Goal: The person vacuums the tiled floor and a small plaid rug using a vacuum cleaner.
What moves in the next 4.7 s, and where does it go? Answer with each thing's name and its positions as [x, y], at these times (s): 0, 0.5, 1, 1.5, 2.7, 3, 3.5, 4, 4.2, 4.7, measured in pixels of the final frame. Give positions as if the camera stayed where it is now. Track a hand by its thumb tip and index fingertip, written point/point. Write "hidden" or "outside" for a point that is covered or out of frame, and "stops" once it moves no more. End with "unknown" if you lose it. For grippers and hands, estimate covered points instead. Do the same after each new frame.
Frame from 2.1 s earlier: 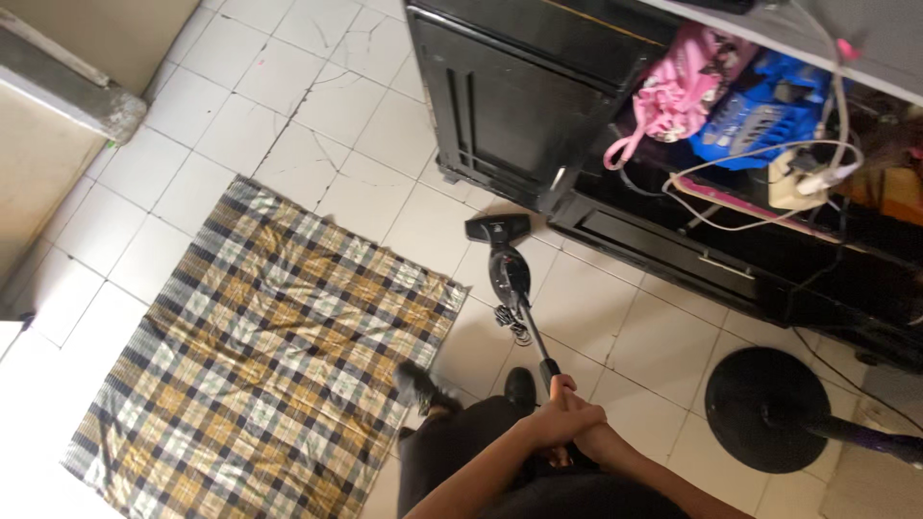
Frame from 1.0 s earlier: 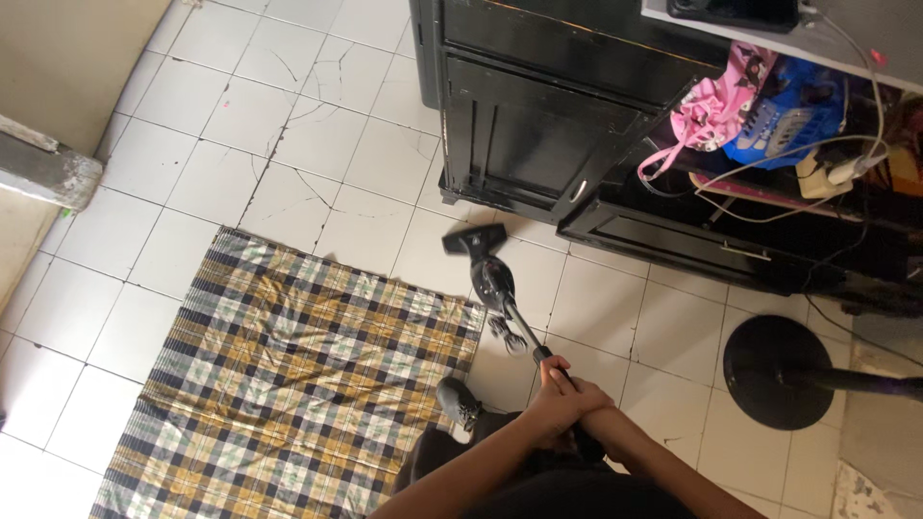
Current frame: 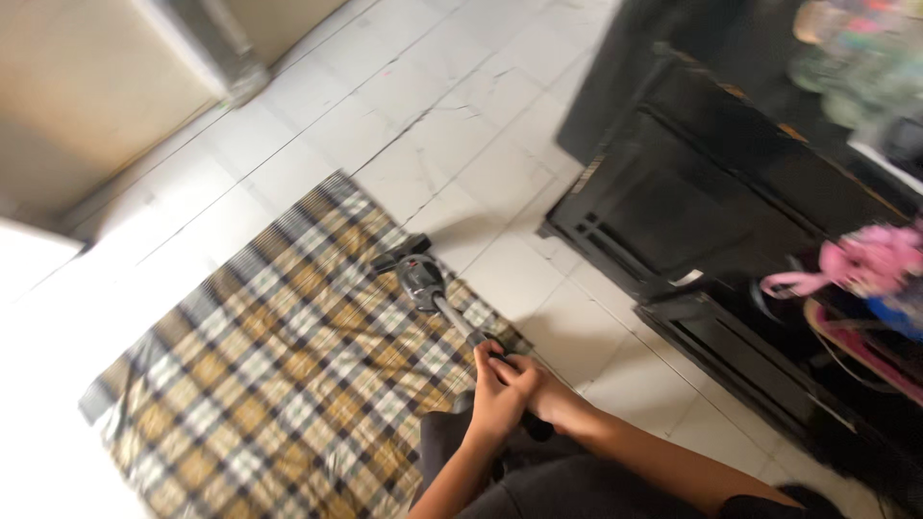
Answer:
black and grey stick vacuum cleaner: [424, 285] [426, 277] [405, 252] [369, 212] [334, 178] [333, 180] [343, 305] [371, 396] [367, 400] [336, 360]
left hand: [534, 368]/[502, 346] [536, 352]/[508, 337] [508, 312]/[485, 308] [463, 261]/[437, 261] [431, 206]/[401, 208] [443, 209]/[413, 207] [485, 370]/[443, 350] [490, 462]/[463, 450] [491, 468]/[463, 456] [457, 423]/[432, 414]
right hand: [493, 364]/[494, 368] [503, 353]/[504, 367] [481, 324]/[483, 329] [431, 274]/[435, 285] [392, 216]/[407, 232] [407, 225]/[421, 240] [438, 365]/[447, 376] [449, 464]/[452, 462] [451, 467]/[460, 468] [422, 425]/[435, 428]

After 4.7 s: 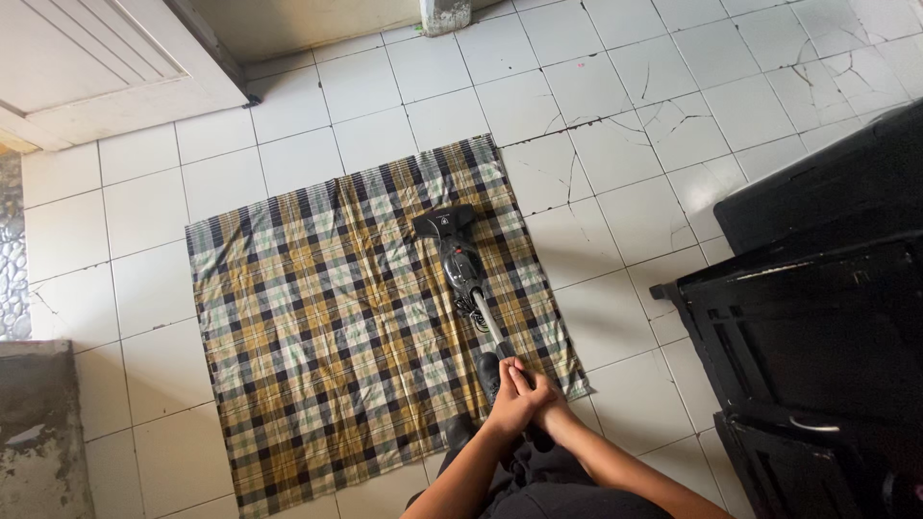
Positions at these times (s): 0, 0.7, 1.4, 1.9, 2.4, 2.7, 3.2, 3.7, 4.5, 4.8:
black and grey stick vacuum cleaner: [464, 274] [459, 193] [447, 156] [424, 182] [394, 326] [391, 334] [383, 298] [371, 245] [361, 194] [358, 181]
left hand: [549, 385]/[525, 365] [537, 288]/[518, 282] [514, 224]/[494, 219] [518, 284]/[494, 271] [470, 424]/[452, 406] [464, 445]/[448, 427] [462, 413]/[446, 395] [449, 352]/[437, 342] [431, 276]/[419, 271] [437, 262]/[413, 250]
right hand: [511, 370]/[513, 380] [507, 287]/[511, 306] [482, 222]/[482, 242] [481, 287]/[484, 309] [436, 413]/[439, 417] [438, 427]/[442, 428] [431, 399]/[433, 405] [424, 344]/[424, 362] [408, 274]/[408, 297] [401, 249]/[399, 270]

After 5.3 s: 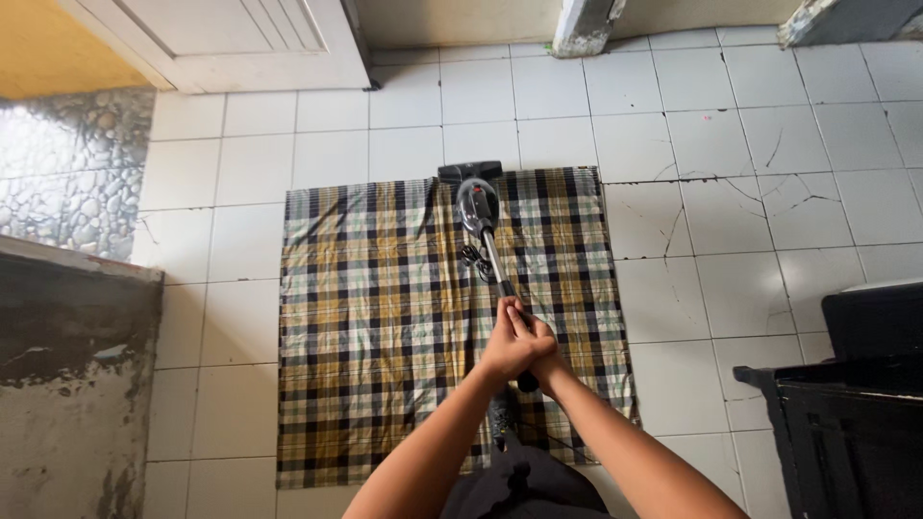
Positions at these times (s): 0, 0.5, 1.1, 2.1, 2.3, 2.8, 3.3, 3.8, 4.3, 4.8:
black and grey stick vacuum cleaner: [479, 211] [422, 365] [417, 374] [422, 261] [422, 245] [426, 222] [420, 202] [405, 215] [338, 345] [336, 383]
left hand: [549, 339]/[524, 306] [494, 483]/[477, 442] [476, 504]/[464, 470] [474, 386]/[463, 371] [474, 363]/[464, 348] [474, 332]/[464, 318] [468, 298]/[450, 284] [453, 307]/[433, 274] [391, 469]/[386, 402] [375, 506]/[376, 471]
right hand: [510, 313]/[503, 333] [461, 440]/[456, 461] [453, 464]/[448, 478] [453, 369]/[447, 391] [454, 348]/[449, 369] [451, 316]/[444, 335] [437, 282]/[443, 306] [422, 284]/[422, 311] [375, 410]/[379, 435] [367, 461]/[373, 477]

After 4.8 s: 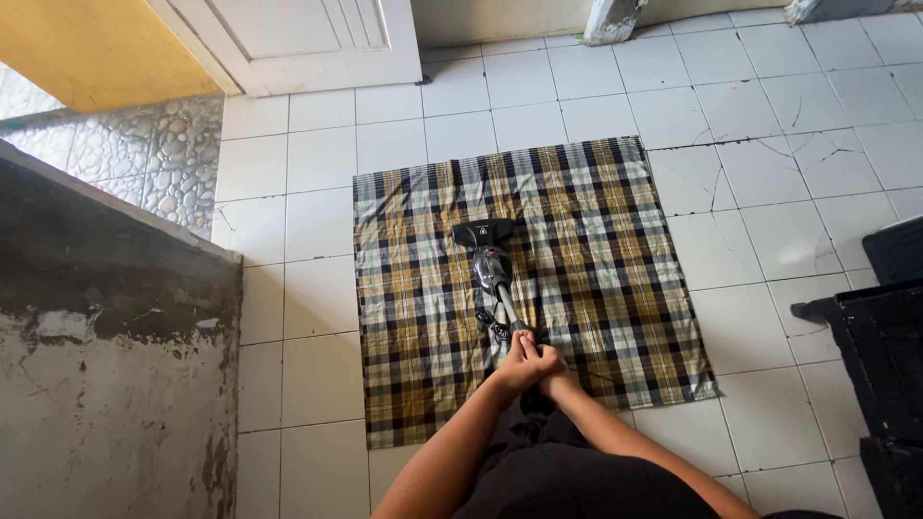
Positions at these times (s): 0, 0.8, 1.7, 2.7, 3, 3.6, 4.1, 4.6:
black and grey stick vacuum cleaner: [493, 274] [490, 223] [488, 171] [470, 171] [436, 234] [428, 270] [432, 220] [427, 190]
left hand: [555, 358]/[540, 342] [553, 315]/[535, 303] [551, 268]/[532, 258] [549, 286]/[526, 267] [510, 329]/[494, 314] [490, 356]/[475, 343] [496, 303]/[479, 295] [491, 281]/[476, 276]
right hand: [524, 342]/[522, 365] [525, 303]/[513, 323] [519, 258]/[515, 280] [509, 270]/[510, 292] [478, 316]/[481, 343] [463, 345]/[465, 365] [469, 301]/[456, 313] [470, 276]/[458, 296]

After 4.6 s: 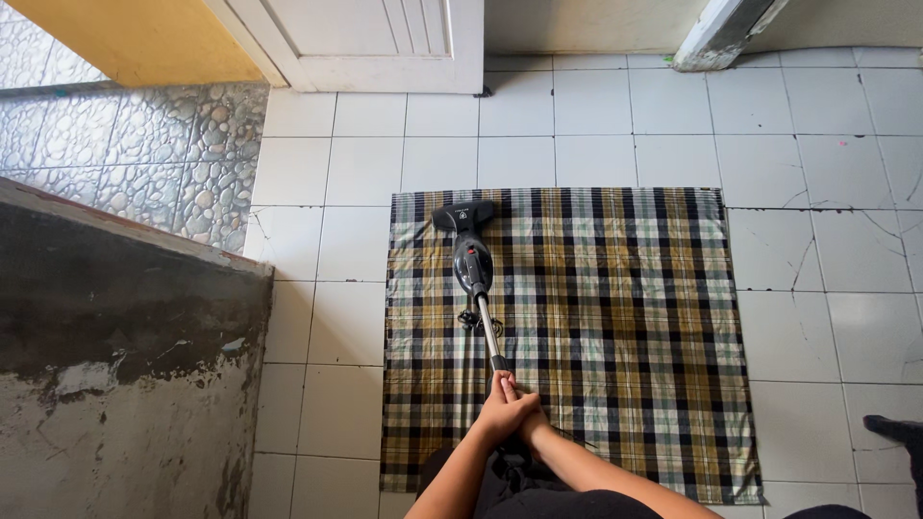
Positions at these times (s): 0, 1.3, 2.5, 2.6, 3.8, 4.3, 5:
black and grey stick vacuum cleaner: [473, 270] [445, 281] [413, 362] [409, 346] [407, 249] [403, 244] [350, 366]
left hand: [534, 397]/[516, 380] [520, 424]/[498, 385] [470, 486]/[458, 461] [468, 474]/[456, 449] [468, 366]/[447, 354] [473, 338]/[455, 317] [409, 441]/[422, 445]
right hand: [509, 380]/[492, 396] [479, 385]/[473, 400] [446, 455]/[438, 479] [444, 443]/[434, 467] [444, 348]/[433, 365] [443, 313]/[438, 338] [384, 473]/[377, 498]

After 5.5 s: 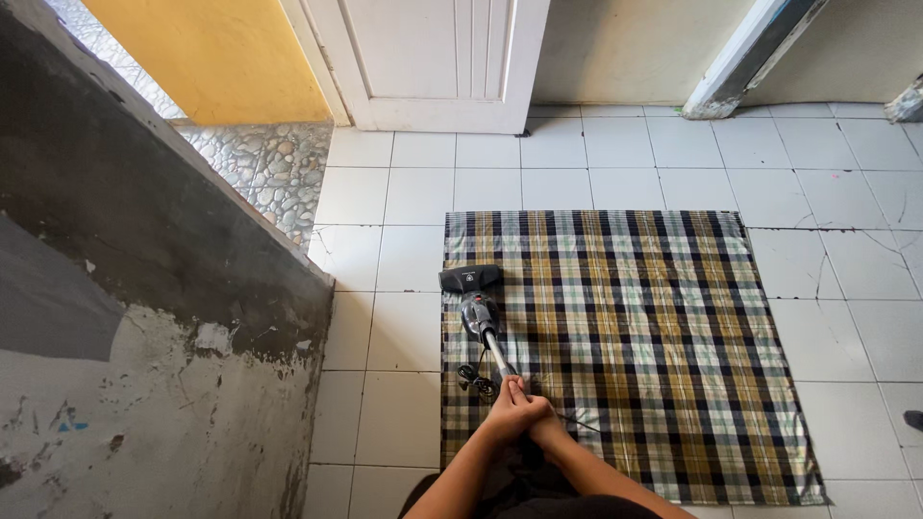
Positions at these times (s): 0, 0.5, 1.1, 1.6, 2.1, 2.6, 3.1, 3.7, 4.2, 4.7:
black and grey stick vacuum cleaner: [480, 317] [478, 258] [464, 217] [439, 203] [398, 241] [362, 288] [414, 342] [436, 301] [433, 250] [428, 227]
left hand: [542, 396]/[527, 383] [538, 340]/[523, 332] [517, 302]/[502, 297] [486, 266]/[470, 263] [445, 299]/[430, 290] [422, 371]/[413, 348] [473, 452]/[462, 424] [478, 419]/[467, 400] [465, 350]/[453, 338] [454, 315]/[443, 308]
right hand: [516, 386]/[506, 411] [514, 328]/[500, 356] [492, 295]/[484, 321] [458, 263]/[454, 293] [412, 284]/[409, 313] [396, 349]/[397, 378] [437, 424]/[434, 453] [450, 393]/[445, 423] [444, 331]/[432, 350] [435, 300]/[423, 323]

